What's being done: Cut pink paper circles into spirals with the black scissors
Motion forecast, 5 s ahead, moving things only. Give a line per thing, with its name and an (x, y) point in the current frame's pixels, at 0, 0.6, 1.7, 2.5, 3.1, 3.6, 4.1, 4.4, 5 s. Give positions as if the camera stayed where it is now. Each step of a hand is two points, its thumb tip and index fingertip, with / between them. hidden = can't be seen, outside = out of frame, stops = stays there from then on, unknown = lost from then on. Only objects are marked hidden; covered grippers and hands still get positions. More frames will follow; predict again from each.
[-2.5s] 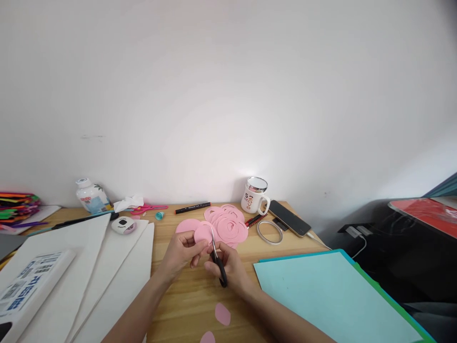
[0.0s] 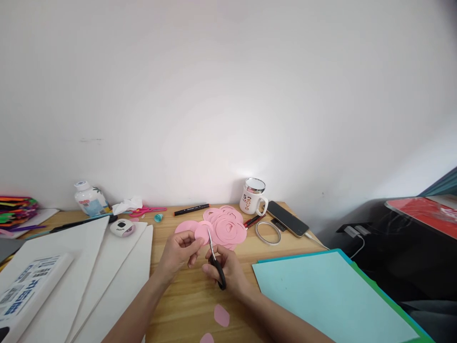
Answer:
black-handled scissors: (215, 261) (215, 261) (215, 261) (215, 262) (214, 264) (215, 263) (214, 265) (214, 264) (222, 248)
pink paper circle (spiral-cut): (203, 233) (205, 235) (205, 239) (200, 240) (205, 238) (206, 237) (206, 240) (204, 243) (203, 258)
left hand: (207, 239)/(198, 250) (210, 242)/(201, 253) (209, 242)/(199, 253) (205, 234)/(199, 247) (210, 242)/(204, 257) (206, 238)/(201, 251) (208, 240)/(203, 253) (208, 239)/(203, 254) (202, 270)/(197, 273)
right hand: (200, 270)/(207, 260) (200, 273)/(208, 258) (200, 273)/(207, 258) (199, 271)/(208, 262) (199, 276)/(208, 262) (199, 272)/(207, 264) (199, 277)/(207, 261) (200, 272)/(206, 263) (207, 253)/(214, 250)

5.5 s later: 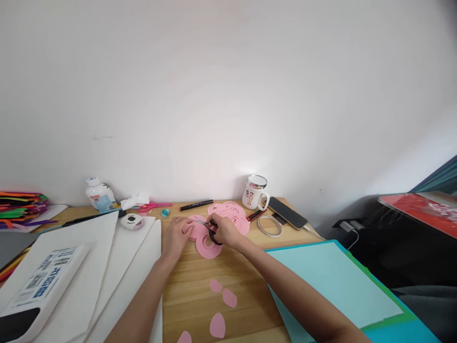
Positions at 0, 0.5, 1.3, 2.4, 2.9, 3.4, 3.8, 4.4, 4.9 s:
black-handled scissors: (208, 227) (207, 231) (223, 238) (214, 254) (216, 240) (236, 200) (226, 255) (227, 229) (229, 231)
pink paper circle (spiral-cut): (208, 245) (208, 245) (208, 245) (211, 279) (211, 258) (230, 223) (235, 219) stops
pink paper circle: (196, 225) (196, 225) (196, 225) (196, 225) (196, 225) (196, 227) (193, 219) (202, 218) (212, 228)
left hand: (192, 226)/(193, 226) (196, 232)/(196, 233) (201, 235)/(197, 234) (195, 228)/(195, 232) (195, 228)/(196, 233) (195, 227)/(196, 231) (185, 216)/(186, 216) (195, 216)/(194, 218) (219, 239)/(211, 255)
right hand: (213, 233)/(207, 225) (212, 239)/(204, 228) (224, 249)/(222, 233) (223, 260)/(213, 248) (223, 243)/(216, 233) (243, 204)/(238, 196) (214, 258)/(218, 254) (214, 231)/(222, 223) (218, 232)/(224, 226)

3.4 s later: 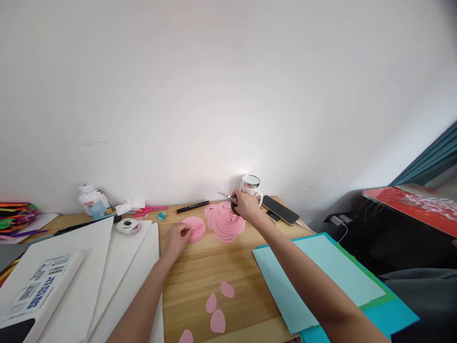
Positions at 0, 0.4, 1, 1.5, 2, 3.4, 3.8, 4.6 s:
black-handled scissors: (232, 200) (224, 253) (224, 228) (226, 231) (215, 249) (216, 249) (216, 247) (218, 245)
pink paper circle: (194, 228) (190, 220) (198, 219) (208, 229) (193, 219) (199, 223) stops
left hand: (192, 229)/(193, 233) (183, 219)/(184, 219) (192, 217)/(192, 220) (217, 239)/(209, 255) (205, 225)/(200, 244) (212, 230)/(209, 244) stops
right hand: (238, 203)/(234, 196) (213, 257)/(216, 253) (212, 231)/(219, 224) (215, 232)/(221, 226) (204, 257)/(206, 247) (203, 253)/(210, 246) (205, 251)/(211, 246) (206, 251)/(211, 242)

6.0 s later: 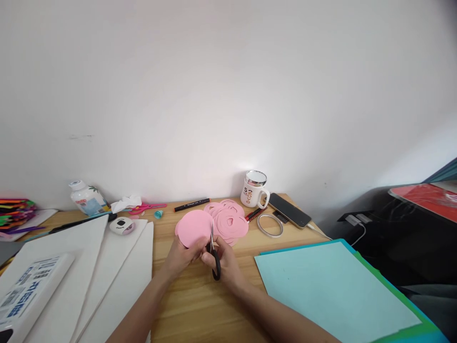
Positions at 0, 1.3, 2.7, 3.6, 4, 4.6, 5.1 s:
left hand: (207, 238)/(204, 242) (204, 236)/(198, 249) (203, 236)/(199, 245) (203, 235)/(196, 247) (203, 236)/(198, 245) (199, 231)/(192, 249) (205, 237)/(201, 251)

